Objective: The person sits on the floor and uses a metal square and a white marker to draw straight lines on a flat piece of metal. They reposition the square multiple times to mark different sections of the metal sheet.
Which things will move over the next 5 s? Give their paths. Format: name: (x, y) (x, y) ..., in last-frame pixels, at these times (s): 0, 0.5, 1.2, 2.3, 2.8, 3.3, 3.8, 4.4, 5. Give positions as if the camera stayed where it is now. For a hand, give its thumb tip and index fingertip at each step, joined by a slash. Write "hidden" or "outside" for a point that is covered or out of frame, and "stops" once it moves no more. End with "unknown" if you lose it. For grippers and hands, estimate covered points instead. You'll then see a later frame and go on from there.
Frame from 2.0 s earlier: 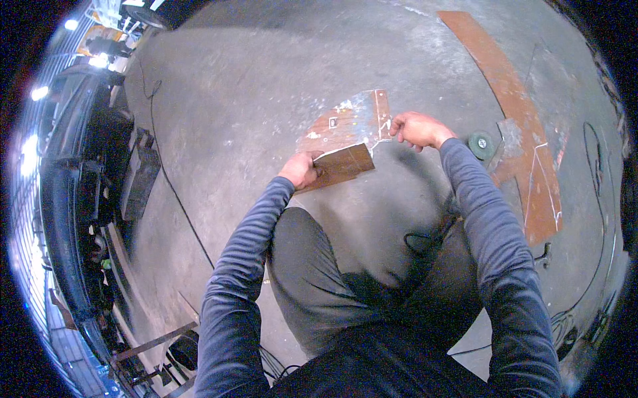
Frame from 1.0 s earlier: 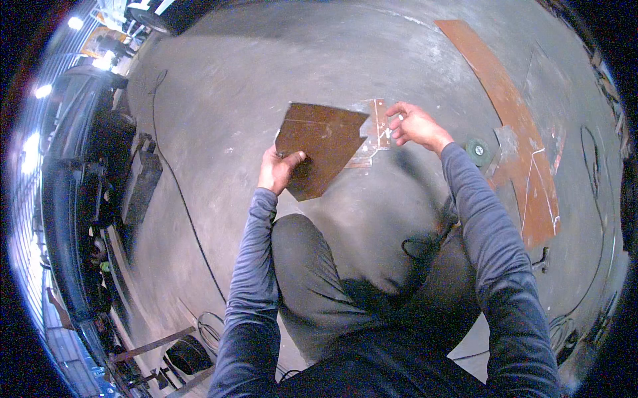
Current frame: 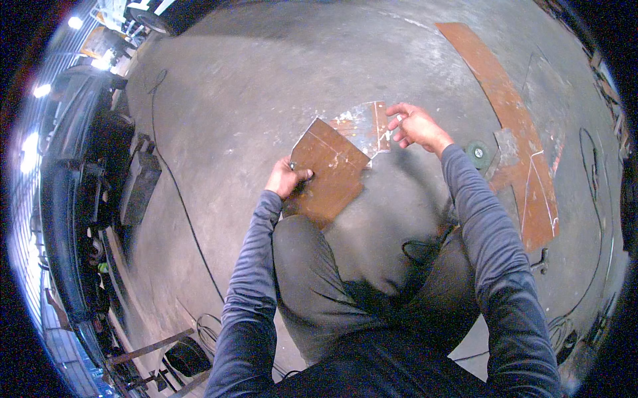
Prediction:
notched rusty brown metal plate: (327, 171) (329, 172) (335, 172) (348, 192) (349, 190) (350, 196) (343, 206) (333, 204) (330, 201)
small white chalk marker: (399, 117) (393, 125) (395, 131) (370, 181) (370, 181) (371, 189) (369, 192) (371, 221) (366, 212)
left hand: (310, 173)/(309, 161) (315, 176)/(313, 161) (324, 168)/(321, 159) (336, 200)/(348, 194) (341, 197)/(350, 190) (338, 204)/(350, 197) (333, 220)/(353, 205) stops
right hand: (403, 125)/(389, 114) (401, 130)/(387, 124) (400, 136)/(391, 131) (372, 181)/(369, 182) (373, 179)/(371, 179) (375, 188)/(374, 188) (375, 192)/(373, 191) (373, 222)/(374, 220) (365, 210)/(365, 204)

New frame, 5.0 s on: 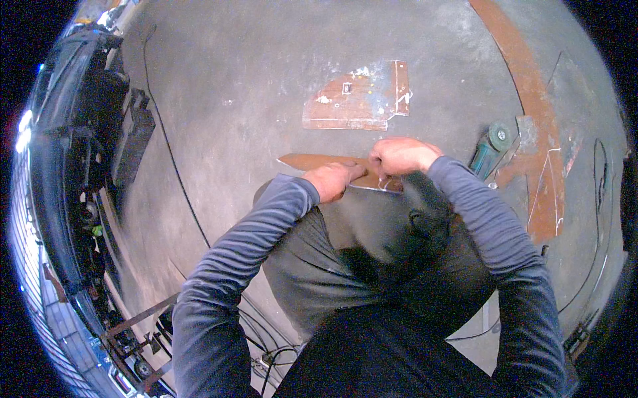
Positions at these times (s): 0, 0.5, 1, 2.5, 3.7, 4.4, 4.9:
notched rusty brown metal plate: (341, 163) (363, 136) (338, 100) (343, 105) (349, 107) (326, 125) (316, 128)
small white chalk marker: (380, 179) (407, 85) (428, 70) hidden hidden hidden hidden
left hand: (341, 186)/(363, 171) (344, 140)/(351, 124) (290, 103)/(278, 85) (296, 97)/(291, 85) (314, 103)/(306, 99) (261, 80)/(294, 88) (263, 82)/(285, 89)
right hand: (380, 177)/(380, 170) (412, 90)/(404, 81) (428, 72)/(419, 64) (398, 77)/(396, 81) (399, 123)/(410, 118) (377, 167)/(378, 157) (361, 177)/(361, 168)

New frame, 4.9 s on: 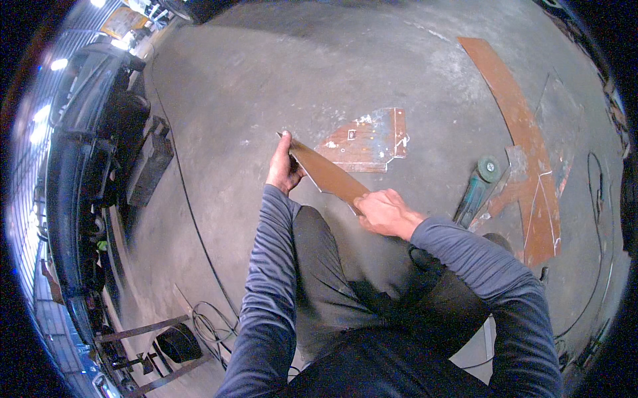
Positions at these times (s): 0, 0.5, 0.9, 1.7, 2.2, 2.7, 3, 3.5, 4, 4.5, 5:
notched rusty brown metal plate: (328, 175) (340, 164) (357, 154) (375, 164) (365, 181) (360, 185) (362, 186) (362, 191) stops
L-shaped metal try square: hidden hidden hidden (524, 328) (524, 328) (490, 340) (509, 321) (560, 241) (360, 146) (340, 133) (385, 150)
left hand: (284, 132)/(302, 139) (285, 142)/(292, 141) (311, 141)/(312, 142) (369, 178)/(369, 170) (378, 199)/(386, 194) (383, 226)/(383, 219) (388, 228)/(391, 222) (426, 191)/(422, 184) (366, 133)/(378, 129) (351, 130)/(360, 126) (381, 156)/(375, 162)
right hand: (364, 216)/(364, 209) (387, 188)/(385, 181) (404, 159)/(412, 155) (426, 141)/(428, 141) (528, 302)/(523, 303) (478, 306)/(480, 310) (486, 318)/(489, 322) (581, 265)/(582, 258) (422, 163)/(421, 167) (441, 161)/(436, 151) (449, 160)/(440, 143)

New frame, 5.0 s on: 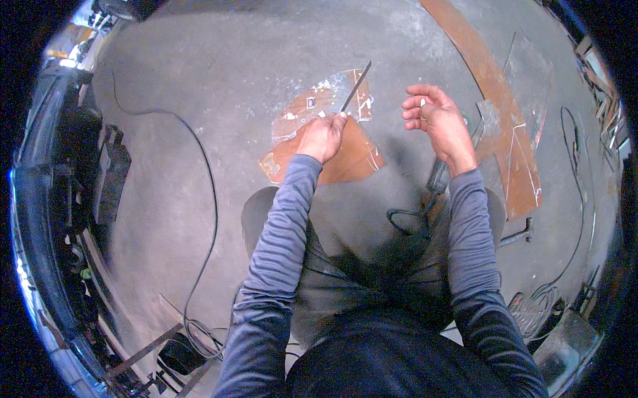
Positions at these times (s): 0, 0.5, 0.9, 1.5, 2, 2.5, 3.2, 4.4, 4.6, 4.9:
notched rusty brown metal plate: (337, 159) (337, 159) (337, 159) (333, 147) (316, 151) (315, 151) (329, 97) (316, 99) (324, 113) (305, 121)
small white chalk marker: (423, 102) (428, 107) (426, 101) hidden hidden hidden (397, 115) (358, 85) (355, 84) (361, 110)
L-shaped metal try square: (348, 101) (357, 153) (373, 159) (360, 214) stops
left hand: (343, 114)/(337, 122) (350, 154)/(336, 153) (367, 178)/(351, 174) (349, 173)/(346, 164) (350, 178)/(345, 160) (350, 174)/(346, 156) (310, 113)/(311, 101) (297, 110)/(303, 101) (316, 137)/(325, 124) (306, 137)/(321, 123)
right hand: (421, 109)/(409, 91) (428, 112)/(417, 90) (425, 108)/(413, 94) (391, 137)/(393, 139) (376, 160)/(382, 155) (377, 159)/(384, 161) (394, 117)/(391, 109) (357, 84)/(356, 83) (360, 83)/(355, 81) (364, 107)/(365, 109)

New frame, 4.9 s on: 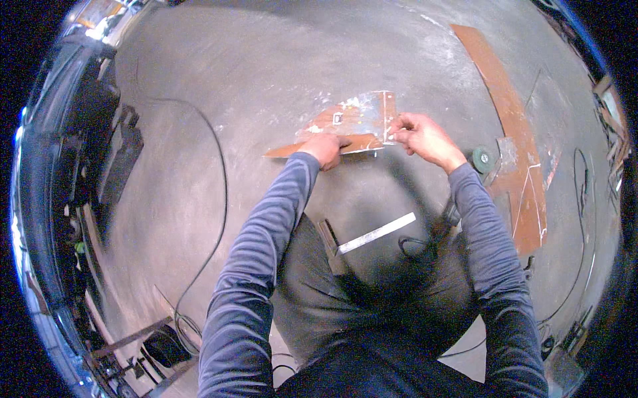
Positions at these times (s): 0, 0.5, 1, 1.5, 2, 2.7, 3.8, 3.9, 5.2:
notched rusty brown metal plate: (344, 144) (341, 149) (341, 150) (347, 146) (325, 154) (346, 146) (349, 157) (337, 156) (328, 151)
small white chalk marker: (392, 137) (373, 134) (367, 132) (370, 144) (376, 162) (371, 148) (368, 149) (371, 148) (371, 121)
left hand: (331, 154)/(347, 142) (334, 148)/(349, 139) (331, 143)/(347, 136) (332, 151)/(349, 141) (340, 168)/(354, 152) (333, 154)/(348, 142) (336, 169)/(352, 154) (336, 169)/(351, 154) (340, 163)/(353, 150)
right hand: (395, 135)/(395, 136) (379, 129)/(379, 129) (371, 128)/(372, 124) (373, 137)/(373, 135) (382, 159)/(380, 160) (372, 140)/(374, 141) (370, 146)/(372, 143) (371, 146)/(373, 144) (375, 121)/(375, 116)

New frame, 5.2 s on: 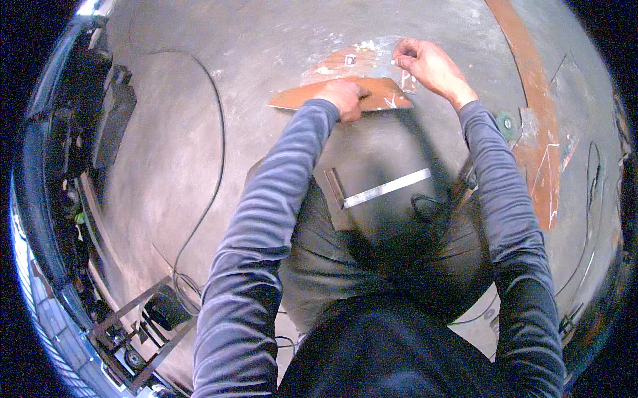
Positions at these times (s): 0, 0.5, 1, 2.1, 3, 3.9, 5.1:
notched rusty brown metal plate: (341, 93) (346, 62) (358, 72) (362, 86) (353, 88) (351, 85) (348, 92)
small white chalk marker: (395, 62) (401, 40) (397, 53) (393, 81) (390, 74) (397, 68) (390, 100)
left hand: (355, 106)/(370, 93) (334, 51)/(335, 51) (343, 76)/(357, 68) (346, 92)/(365, 80) (340, 81)/(363, 79) (348, 78)/(367, 73) (344, 106)/(366, 92)
right hand: (400, 62)/(400, 57) (415, 41)/(409, 41) (402, 50)/(397, 45) (399, 77)/(396, 75) (399, 69)/(396, 66) (404, 67)/(401, 58) (397, 99)/(394, 98)

